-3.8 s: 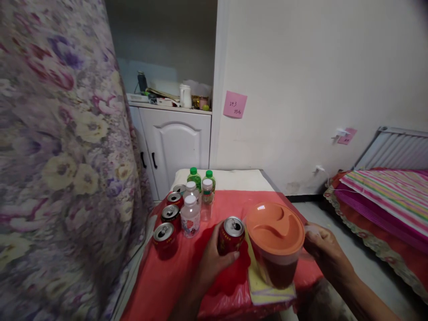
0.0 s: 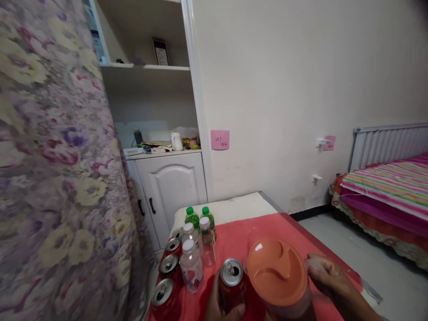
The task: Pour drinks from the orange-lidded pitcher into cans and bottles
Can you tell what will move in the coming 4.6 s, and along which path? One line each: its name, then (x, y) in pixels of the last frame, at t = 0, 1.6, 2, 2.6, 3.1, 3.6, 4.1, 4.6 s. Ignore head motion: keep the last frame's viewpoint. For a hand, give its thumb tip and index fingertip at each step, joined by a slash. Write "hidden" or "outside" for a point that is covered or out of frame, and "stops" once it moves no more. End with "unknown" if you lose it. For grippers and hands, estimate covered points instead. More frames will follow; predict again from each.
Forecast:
right hand: (306, 266)/(320, 281) (300, 261)/(314, 277) (300, 258)/(315, 272) (296, 256)/(314, 272) (295, 254)/(316, 269) stops

